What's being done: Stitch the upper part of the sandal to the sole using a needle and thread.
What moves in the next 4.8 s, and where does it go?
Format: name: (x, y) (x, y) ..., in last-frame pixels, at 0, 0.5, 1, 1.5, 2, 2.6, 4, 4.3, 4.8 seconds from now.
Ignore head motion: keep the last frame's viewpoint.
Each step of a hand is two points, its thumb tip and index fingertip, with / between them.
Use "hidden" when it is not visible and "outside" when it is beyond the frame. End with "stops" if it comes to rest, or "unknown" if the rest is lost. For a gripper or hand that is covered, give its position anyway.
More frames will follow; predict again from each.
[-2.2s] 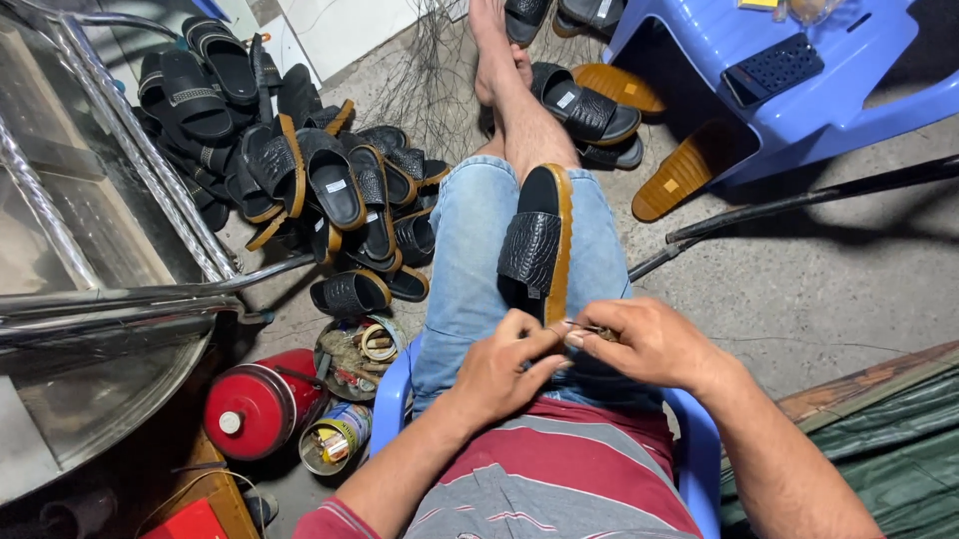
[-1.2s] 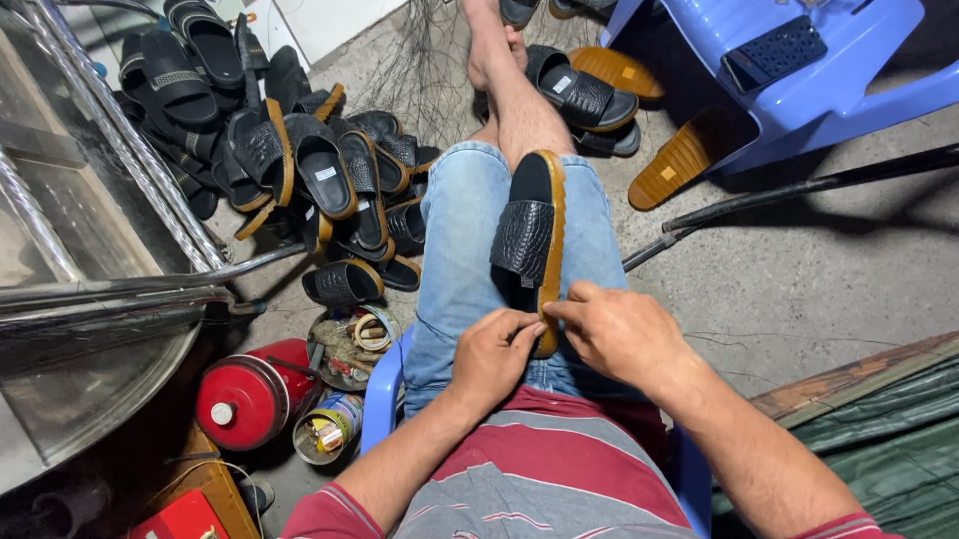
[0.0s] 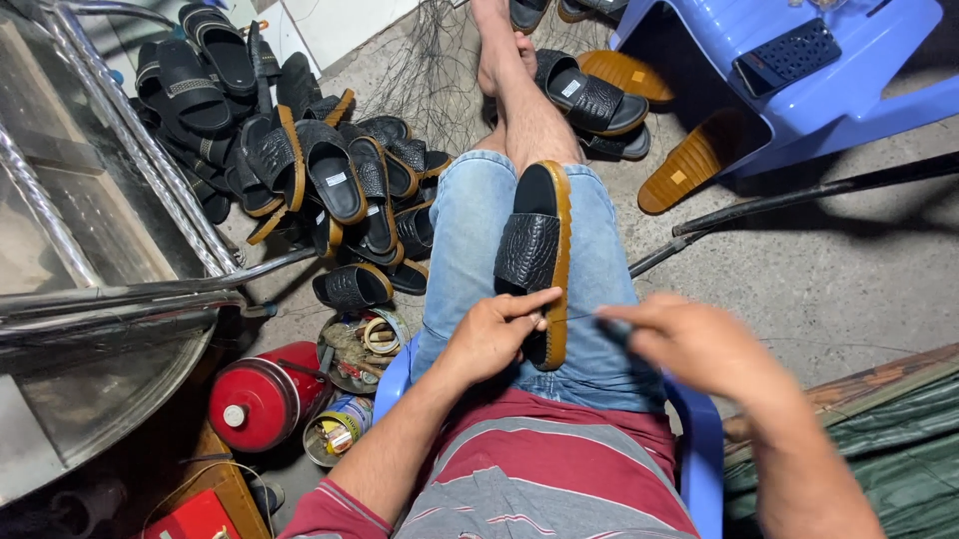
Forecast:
stitching awl needle: hidden (612, 315) (565, 314) (582, 314) (600, 314) hidden hidden hidden hidden
thin black stitching thread: (578, 316) (562, 319) (546, 322) (530, 325) (523, 318) (515, 311) hidden hidden hidden
left hand: (537, 321)/(560, 291) (547, 338)/(552, 293) (515, 312)/(510, 287) (516, 339)/(528, 329) (534, 336)/(540, 309) (337, 274)/(340, 274) (512, 344)/(509, 343) (525, 321)/(529, 311) (535, 324)/(555, 289)
right hand: (621, 345)/(589, 326) (579, 318)/(579, 329) (542, 311)/(537, 304) (592, 313)/(586, 290) (567, 321)/(564, 318) (588, 324)/(570, 311) (564, 338)/(553, 326) (564, 339)/(552, 321) (607, 350)/(572, 322)

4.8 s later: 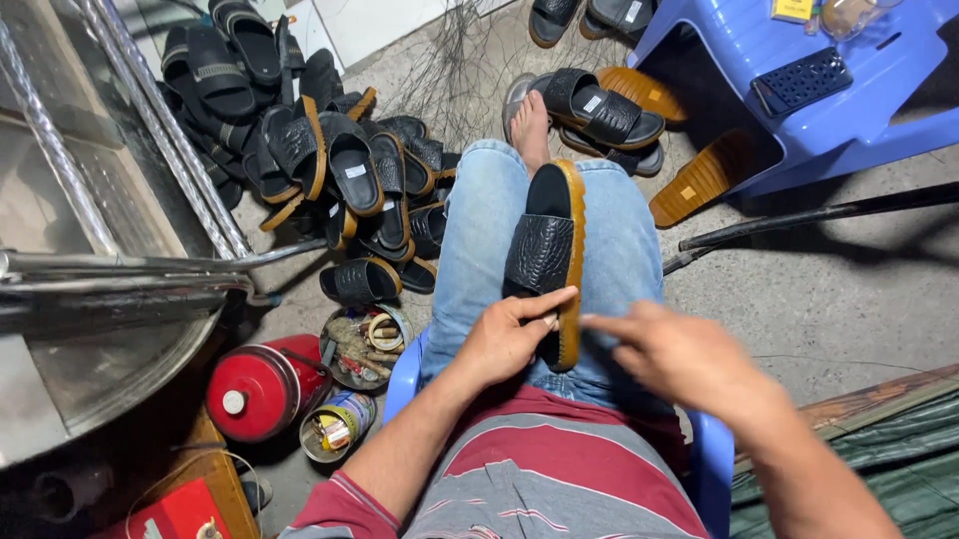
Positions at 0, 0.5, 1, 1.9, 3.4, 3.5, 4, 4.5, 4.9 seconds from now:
stitching awl needle: hidden (622, 314) (607, 317) (811, 250) hidden hidden hidden hidden hidden
thin black stitching thread: hidden hidden hidden (547, 321) (527, 316) (508, 312) hidden hidden hidden
left hand: (553, 321)/(575, 288) (567, 336)/(575, 292) (565, 334)/(572, 292) (534, 314)/(538, 307) (344, 277)/(336, 262) (418, 290)/(432, 274) (562, 322)/(563, 316) (529, 343)/(527, 340) (542, 319)/(541, 302)
right hand: (624, 349)/(589, 322) (593, 320)/(588, 312) (586, 320)/(583, 321) (825, 203)/(840, 219) (608, 333)/(583, 319) (606, 331)/(580, 316) (595, 329)/(574, 318) (585, 335)/(569, 318) (584, 333)/(569, 317)

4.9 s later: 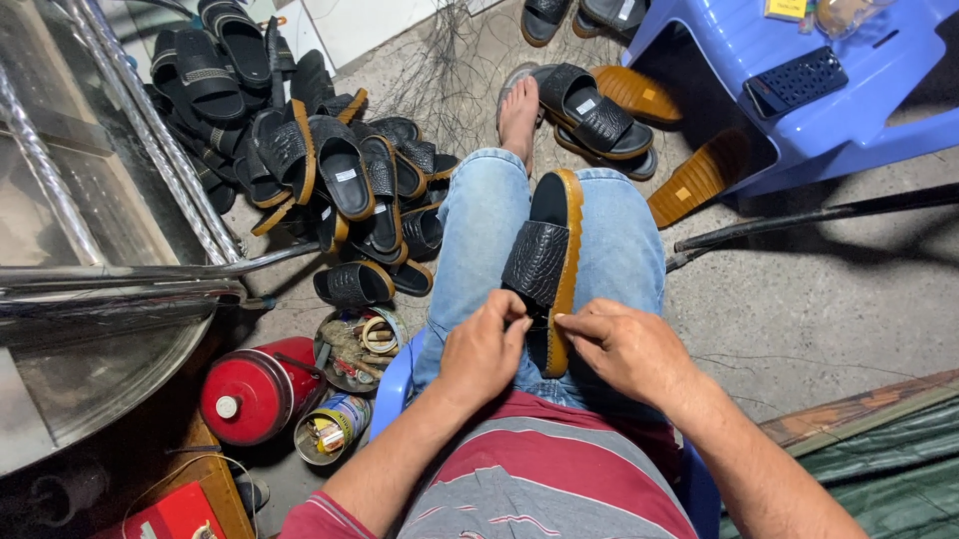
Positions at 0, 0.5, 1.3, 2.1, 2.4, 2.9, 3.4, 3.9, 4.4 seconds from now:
stitching awl needle: hidden (606, 328) (569, 324) (597, 314) (606, 315) (609, 334) hidden hidden hidden
left hand: (529, 324)/(528, 307) (536, 318)/(564, 287) (518, 324)/(511, 315) (527, 356)/(540, 358) (518, 344)/(536, 326) (550, 356)/(557, 319) (381, 285)/(382, 280) (547, 326)/(551, 318) (534, 339)/(535, 335)
right hand: (572, 337)/(556, 322) (603, 337)/(590, 314) (552, 323)/(551, 310) (573, 315)/(583, 311) (583, 322)/(583, 317) (583, 341)/(579, 337) (592, 329)/(569, 315) (586, 330)/(566, 320) (578, 343)/(563, 328)

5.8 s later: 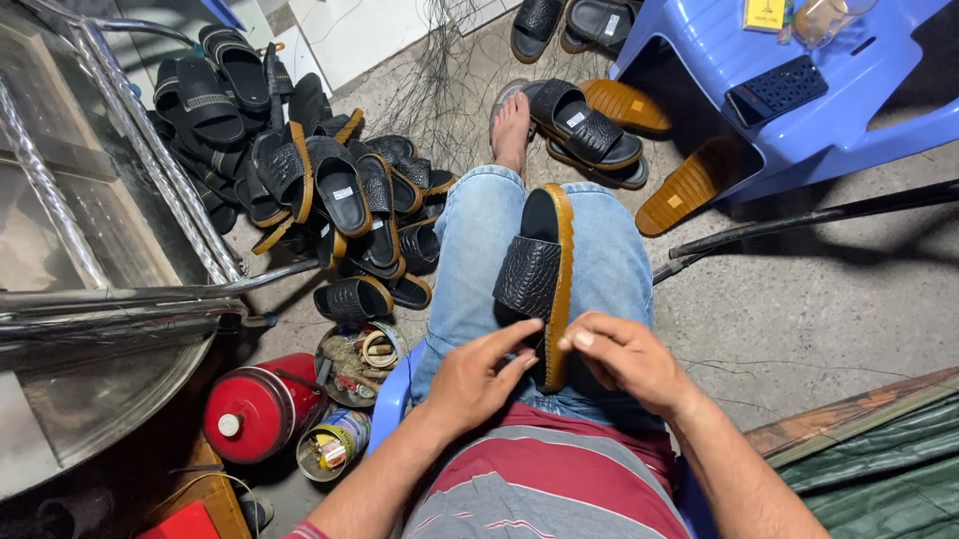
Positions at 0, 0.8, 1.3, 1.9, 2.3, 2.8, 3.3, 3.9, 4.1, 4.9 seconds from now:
thin black stitching thread: hidden (531, 333) (520, 329) (507, 324) (498, 321) (457, 302) (456, 302) hidden hidden hidden
left hand: (527, 355)/(536, 317) (514, 348)/(527, 336) (537, 357)/(532, 322) (496, 344)/(511, 344) (416, 311)/(440, 293) (547, 335)/(547, 325) (546, 341)/(543, 328) (532, 345)/(537, 335) (525, 331)/(517, 329) (531, 322)/(545, 290)
right hand: (575, 331)/(565, 343) (608, 319)/(597, 308) (577, 324)/(571, 317) (572, 342)/(559, 331) (588, 342)/(566, 328) (578, 345)/(559, 326) (568, 340)/(560, 327) (561, 340)/(553, 326) (562, 337)/(555, 325) (598, 353)/(574, 326)

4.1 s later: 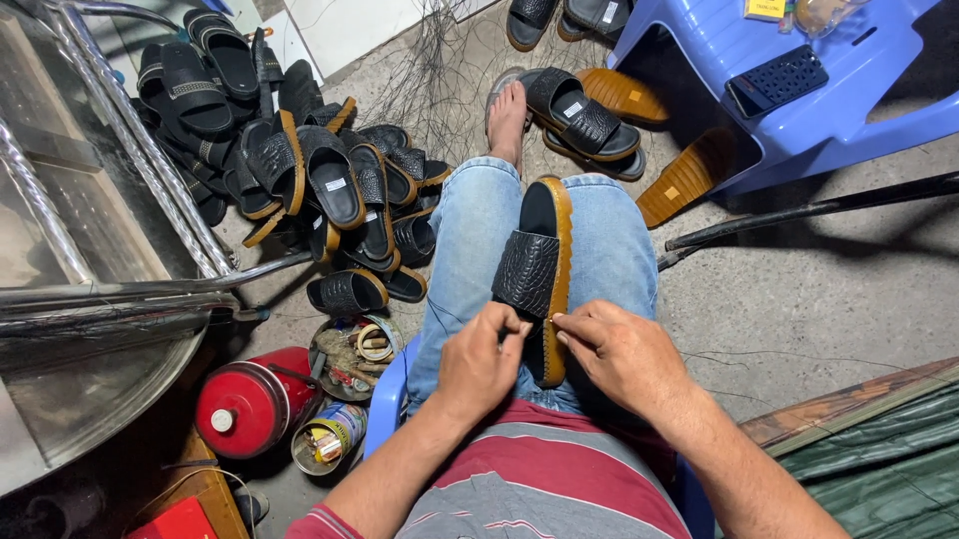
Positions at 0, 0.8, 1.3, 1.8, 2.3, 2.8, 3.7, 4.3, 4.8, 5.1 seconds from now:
stitching awl needle: hidden hidden (604, 328) (603, 324) (601, 321) (600, 318) (593, 352) hidden hidden hidden
left hand: (525, 329)/(516, 326) (530, 320)/(545, 288) (534, 331)/(547, 289) (513, 334)/(496, 320) (510, 336)/(519, 323) (509, 368)/(521, 370) (553, 363)/(559, 335) (488, 320)/(497, 306) (547, 326)/(551, 319) (552, 325)/(555, 314)
right hand: (562, 335)/(554, 322) (598, 351)/(574, 324) (573, 323)/(568, 316) (539, 339)/(527, 323) (711, 257)/(709, 224) (573, 318)/(578, 313) (574, 357)/(575, 349) (586, 329)/(562, 314) stops

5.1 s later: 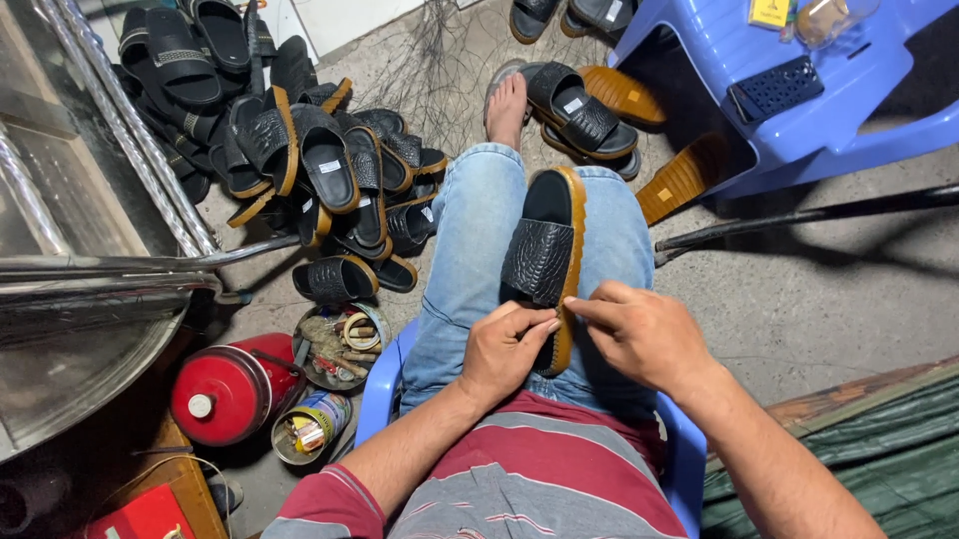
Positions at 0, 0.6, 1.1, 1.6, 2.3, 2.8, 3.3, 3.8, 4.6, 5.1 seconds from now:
stitching awl needle: hidden hidden hidden hidden (605, 322) (564, 330) (618, 282) (592, 306) (601, 306) (596, 194)
left hand: (554, 320)/(557, 309) (549, 324)/(552, 311) (535, 327)/(544, 314) (541, 318)/(545, 314) (542, 325)/(553, 287) (517, 340)/(504, 308) (520, 323)/(513, 309) (511, 333)/(521, 319) (521, 323)/(527, 324) (448, 337)/(467, 348)
right hand: (590, 325)/(567, 308) (571, 324)/(565, 313) (571, 324)/(558, 312) (574, 326)/(558, 308) (572, 329)/(571, 325) (555, 333)/(542, 318) (594, 280)/(596, 279) (590, 310)/(582, 285) (574, 304)/(576, 304) (571, 209)/(583, 166)

